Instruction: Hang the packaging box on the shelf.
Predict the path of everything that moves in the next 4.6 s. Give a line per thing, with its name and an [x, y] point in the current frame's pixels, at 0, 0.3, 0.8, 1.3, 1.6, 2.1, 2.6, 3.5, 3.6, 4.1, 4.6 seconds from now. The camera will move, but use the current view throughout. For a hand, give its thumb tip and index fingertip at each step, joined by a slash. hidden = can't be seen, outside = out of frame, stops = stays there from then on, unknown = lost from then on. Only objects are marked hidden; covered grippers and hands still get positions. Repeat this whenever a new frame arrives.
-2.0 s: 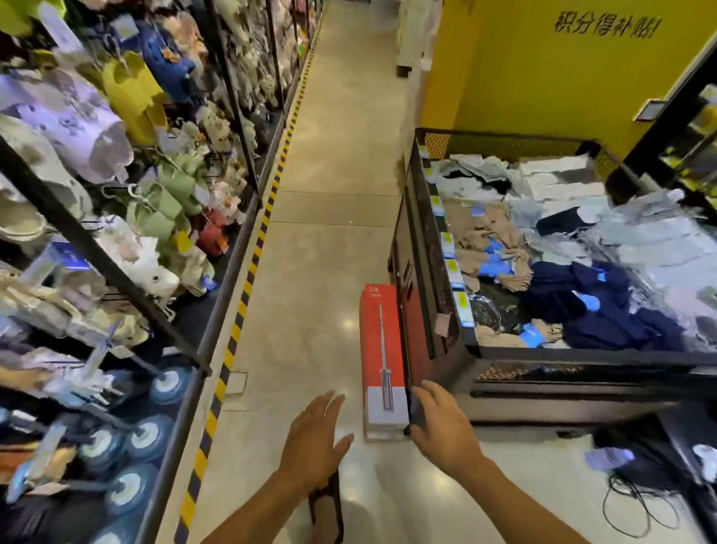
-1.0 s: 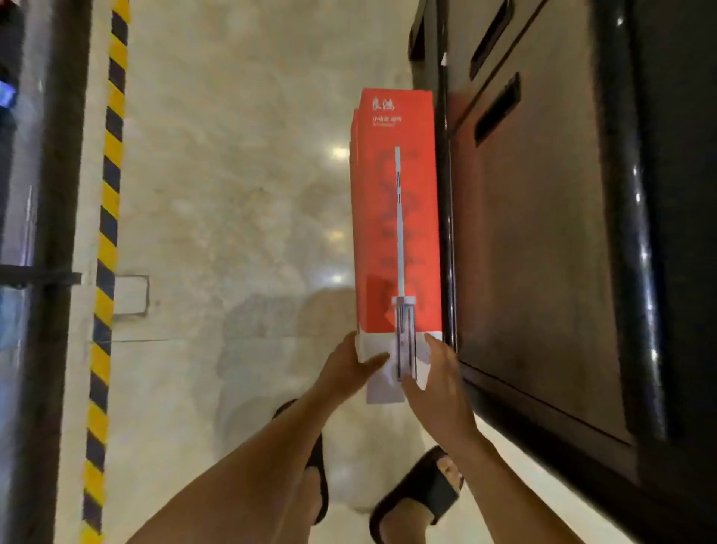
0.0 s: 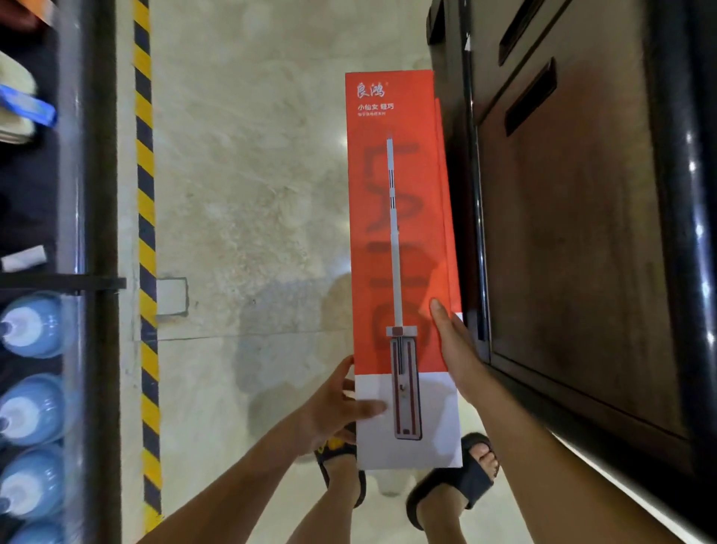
red and white mop box: [398, 269] [378, 302] [349, 390] hidden hidden hidden hidden hidden hidden hidden hidden
left hand: [390, 411]/[373, 362] [348, 323]/[352, 318] [245, 251]/[281, 257] unknown
right hand: [433, 299]/[430, 302] [420, 334]/[411, 331] [458, 361]/[454, 292] unknown

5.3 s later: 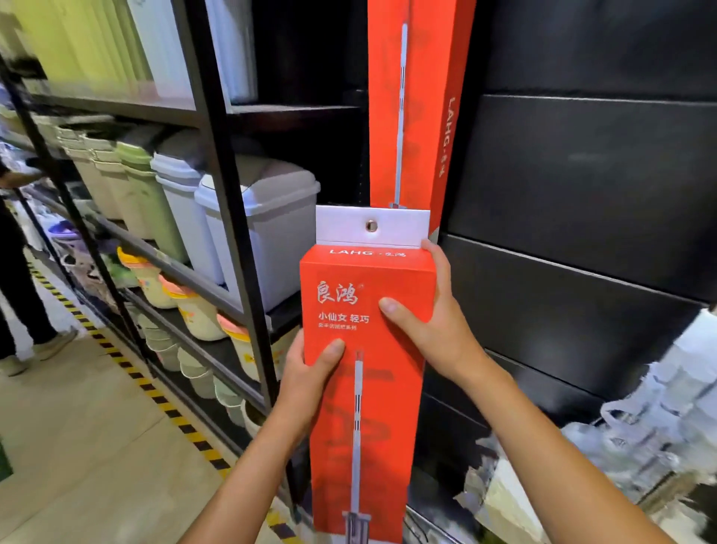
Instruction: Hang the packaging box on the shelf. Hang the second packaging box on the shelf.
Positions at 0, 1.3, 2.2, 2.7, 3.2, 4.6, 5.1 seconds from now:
red and white mop box: [364, 404] [306, 48] [374, 67] [386, 80] [380, 85] [395, 145] hidden
left hand: [344, 342]/[337, 325] outside outside/[388, 3] outside/[401, 10] outside/[381, 7] [465, 527]/[478, 466] outside
right hand: [381, 300]/[422, 237] outside outside outside outside outside unknown

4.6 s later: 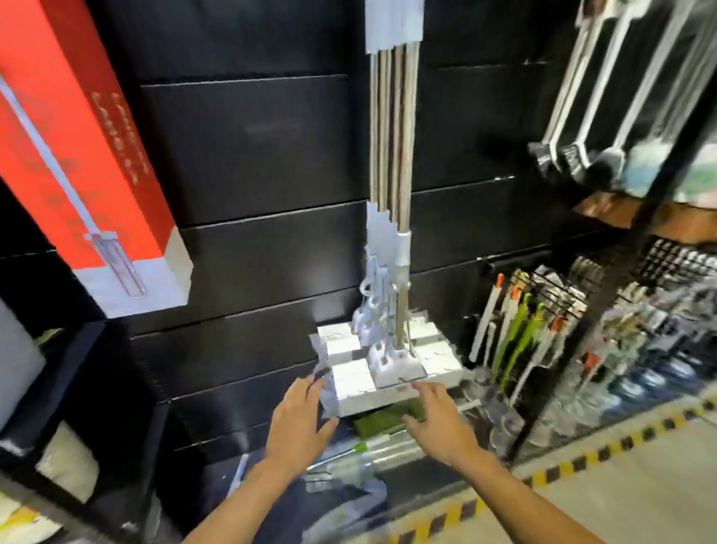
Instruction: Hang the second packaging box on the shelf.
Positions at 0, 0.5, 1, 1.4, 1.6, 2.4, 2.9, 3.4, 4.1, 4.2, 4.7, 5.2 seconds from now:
left hand: [337, 419]/[322, 378] [649, 530]/[633, 469] outside outside outside outside outside outside outside outside outside outside
right hand: [405, 418]/[413, 388] outside outside outside outside outside outside outside outside outside outside outside

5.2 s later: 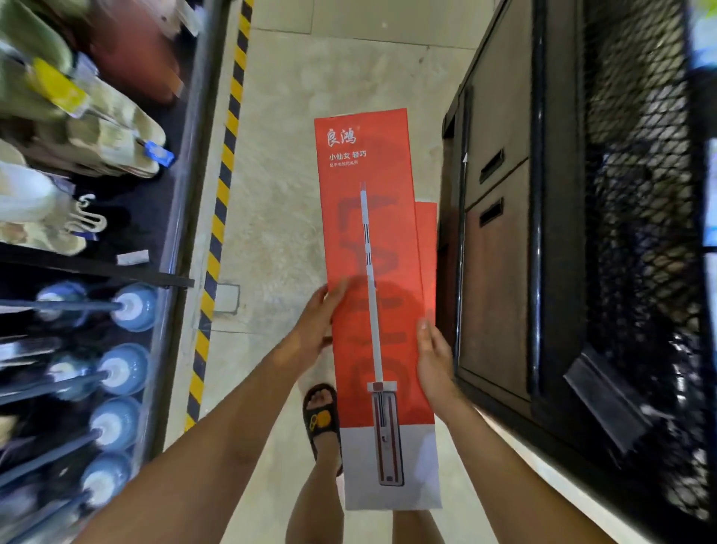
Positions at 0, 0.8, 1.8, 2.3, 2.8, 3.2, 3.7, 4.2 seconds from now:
red and white mop box: [375, 308] [323, 326] outside hidden hidden hidden hidden hidden
left hand: [350, 279]/[354, 285] [214, 382]/[215, 312] unknown
right hand: [418, 316]/[409, 317] [456, 51]/[411, 7] unknown

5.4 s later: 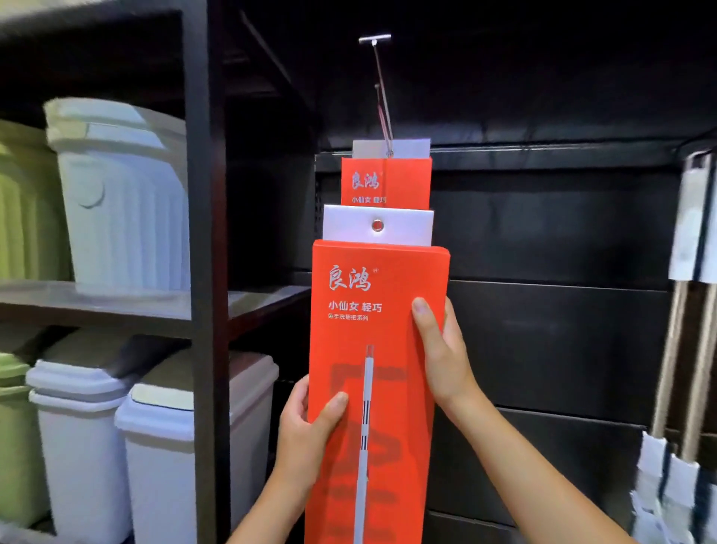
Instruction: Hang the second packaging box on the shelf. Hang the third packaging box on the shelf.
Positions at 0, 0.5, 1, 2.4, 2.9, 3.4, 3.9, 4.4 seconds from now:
red and white mop box: [372, 421] [376, 321] [378, 288] [383, 294] [379, 292] [382, 297] [376, 313] [369, 285]
left hand: [349, 395]/[337, 376] [357, 293]/[344, 288] [348, 255]/[350, 252] [359, 258]/[356, 259] [353, 254]/[339, 249] [357, 258]/[339, 253] [365, 334]/[324, 295] outside/[423, 534]
right hand: [415, 299]/[413, 283] [415, 184]/[412, 179] [414, 138]/[415, 140] [410, 175]/[410, 179] [408, 175]/[408, 189] [411, 177]/[425, 184] [403, 294]/[423, 271] outside

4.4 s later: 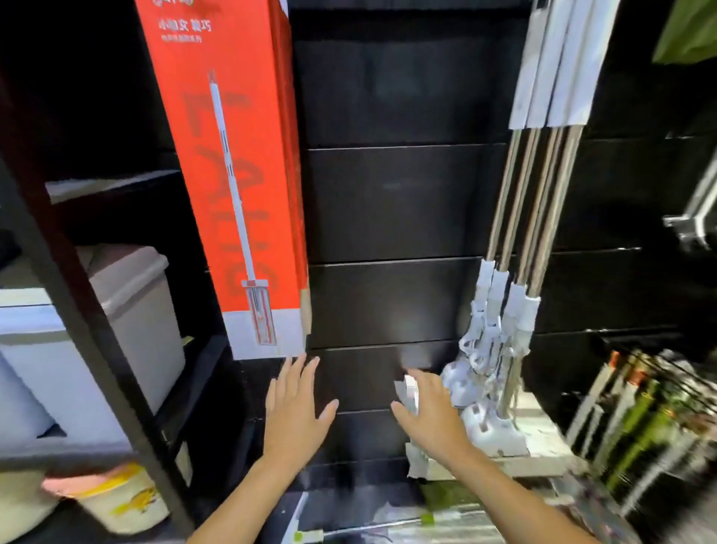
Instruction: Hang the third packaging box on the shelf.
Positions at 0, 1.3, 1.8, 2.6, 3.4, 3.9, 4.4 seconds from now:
left hand: [336, 398]/[314, 358] outside outside outside outside outside outside

